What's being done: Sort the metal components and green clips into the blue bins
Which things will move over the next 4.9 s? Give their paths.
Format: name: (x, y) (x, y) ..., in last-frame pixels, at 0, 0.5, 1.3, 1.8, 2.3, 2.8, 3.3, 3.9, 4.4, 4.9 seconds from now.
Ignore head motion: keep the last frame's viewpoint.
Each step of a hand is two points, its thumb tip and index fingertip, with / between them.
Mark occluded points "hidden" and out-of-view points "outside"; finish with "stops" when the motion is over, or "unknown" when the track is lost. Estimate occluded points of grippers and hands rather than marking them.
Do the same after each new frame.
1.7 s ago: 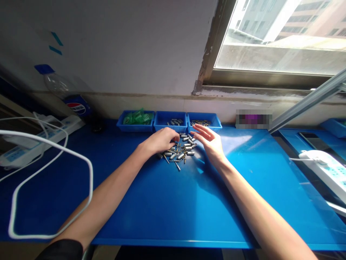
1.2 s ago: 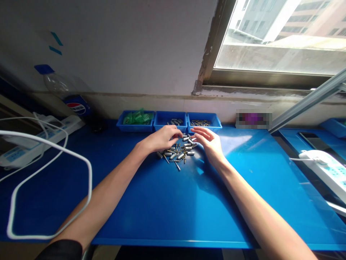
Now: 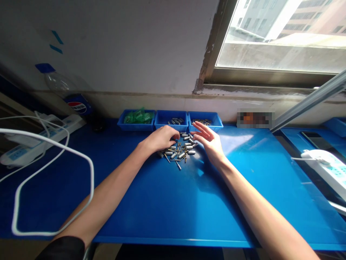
thin metal pin: hidden (181, 136) (188, 134) hidden hidden hidden hidden hidden hidden hidden
left hand: (174, 142)/(178, 141) (175, 139)/(183, 138) (187, 136)/(186, 133) (173, 141)/(178, 141) (185, 135)/(186, 132) (191, 141)/(187, 132) (177, 145)/(179, 143) (176, 141)/(181, 142) (181, 143)/(180, 144) (178, 142)/(181, 145)
right hand: (194, 135)/(196, 123) (194, 135)/(193, 128) (191, 137)/(190, 133) (195, 134)/(195, 126) (194, 135)/(193, 129) (189, 139)/(188, 137) (197, 133)/(198, 123) (195, 134)/(193, 129) stops

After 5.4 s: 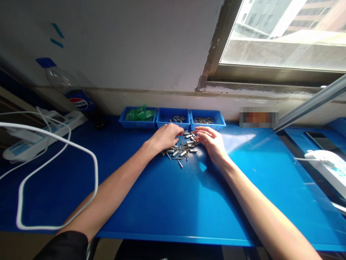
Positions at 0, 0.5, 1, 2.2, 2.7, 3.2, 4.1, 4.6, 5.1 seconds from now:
thin metal pin: hidden hidden (177, 141) (190, 133) hidden hidden hidden hidden hidden
thin metal pin: hidden hidden hidden hidden hidden (181, 134) (191, 133) hidden hidden
left hand: (177, 138)/(181, 138) (175, 138)/(180, 136) (174, 139)/(178, 142) (188, 135)/(188, 134) (180, 143)/(184, 143) (178, 136)/(182, 137) (193, 132)/(180, 141) (179, 136)/(176, 137) (163, 156)/(172, 134)
right hand: (198, 133)/(195, 129) (198, 133)/(196, 130) (198, 133)/(196, 130) (194, 135)/(192, 133) (198, 132)/(199, 124) (198, 132)/(197, 127) (193, 136)/(191, 133) (198, 131)/(201, 121) (190, 165)/(187, 133)

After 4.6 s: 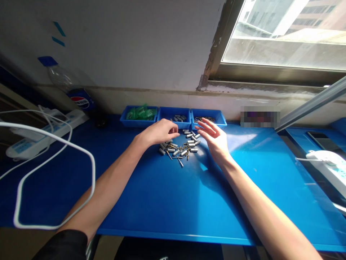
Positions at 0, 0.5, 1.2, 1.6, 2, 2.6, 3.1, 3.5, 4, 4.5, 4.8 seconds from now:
pile of metal pins and cylinders: (181, 147) (181, 147) (181, 146) (184, 144) (184, 141) (185, 142) (185, 142) (187, 140) (182, 142) stops
left hand: (179, 135)/(177, 136) (164, 155)/(173, 133) (175, 160)/(181, 148) (179, 151)/(181, 149) (180, 144)/(179, 148) (189, 136)/(189, 139) (175, 156)/(178, 154) (173, 152)/(181, 152) (190, 137)/(188, 134) (185, 137)/(184, 137) (168, 151)/(174, 154)
right hand: (199, 131)/(202, 120) (191, 164)/(188, 133) (189, 151)/(188, 143) (187, 146)/(187, 145) (187, 143)/(186, 145) (193, 135)/(194, 134) (200, 129)/(203, 118) (201, 130)/(200, 124) (193, 136)/(191, 132) (193, 136)/(192, 133) (199, 132)/(202, 120)

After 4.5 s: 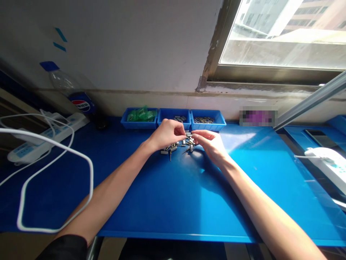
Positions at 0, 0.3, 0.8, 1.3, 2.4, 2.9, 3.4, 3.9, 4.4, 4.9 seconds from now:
thin metal pin: hidden hidden hidden hidden hidden (179, 137) (189, 131) (197, 119) hidden hidden
left hand: (185, 137)/(184, 138) (169, 152)/(175, 154) (175, 151)/(176, 154) (185, 138)/(186, 134) (172, 143)/(178, 142) (176, 138)/(181, 138) (192, 133)/(185, 131) (176, 138)/(177, 138) (171, 141)/(176, 141) (171, 142)/(177, 140)
right hand: (193, 136)/(192, 133) (199, 132)/(201, 120) (198, 132)/(198, 124) (196, 133)/(193, 130) (201, 130)/(200, 126) (200, 131)/(198, 128) (193, 135)/(192, 131) (202, 129)/(203, 122) (202, 131)/(202, 124) (201, 130)/(201, 125)

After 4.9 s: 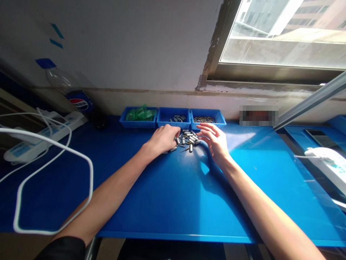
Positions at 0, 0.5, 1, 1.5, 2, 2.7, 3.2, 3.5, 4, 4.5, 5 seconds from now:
thin metal pin: hidden (184, 133) (188, 135) (192, 130) hidden hidden hidden hidden hidden hidden hidden
left hand: (171, 141)/(176, 139) (182, 132)/(186, 128) (185, 135)/(186, 130) (180, 133)/(181, 129) (165, 140)/(174, 138) (184, 135)/(189, 127) (183, 139)/(187, 132) (171, 140)/(178, 137) (168, 143)/(174, 141) (167, 149)/(176, 146) (174, 138)/(183, 137)
right hand: (201, 130)/(200, 125) (199, 131)/(198, 127) (191, 136)/(191, 135) (197, 131)/(196, 127) (199, 131)/(200, 123) (193, 135)/(192, 130) (191, 136)/(191, 135) (199, 131)/(201, 119) (197, 133)/(197, 124) stops

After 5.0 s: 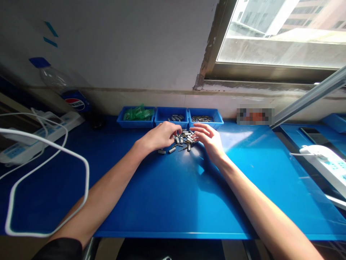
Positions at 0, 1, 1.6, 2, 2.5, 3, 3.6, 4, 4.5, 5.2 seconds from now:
thin metal pin: (179, 134) (191, 129) hidden hidden hidden hidden hidden hidden hidden hidden
thin metal pin: hidden hidden hidden (185, 129) (187, 132) (195, 128) hidden hidden hidden hidden
left hand: (172, 137)/(181, 136) (178, 140)/(178, 137) (170, 140)/(177, 139) (184, 131)/(183, 128) (187, 134)/(185, 131) (175, 138)/(178, 136) (170, 138)/(175, 138) (180, 131)/(183, 131) (188, 129)/(186, 126) (174, 145)/(178, 143)
right hand: (195, 132)/(194, 126) (194, 131)/(193, 127) (195, 131)/(195, 123) (192, 133)/(191, 127) (191, 135)/(190, 132) (197, 130)/(197, 127) (199, 128)/(198, 125) (196, 131)/(194, 128) (192, 134)/(190, 131) (197, 131)/(198, 119)

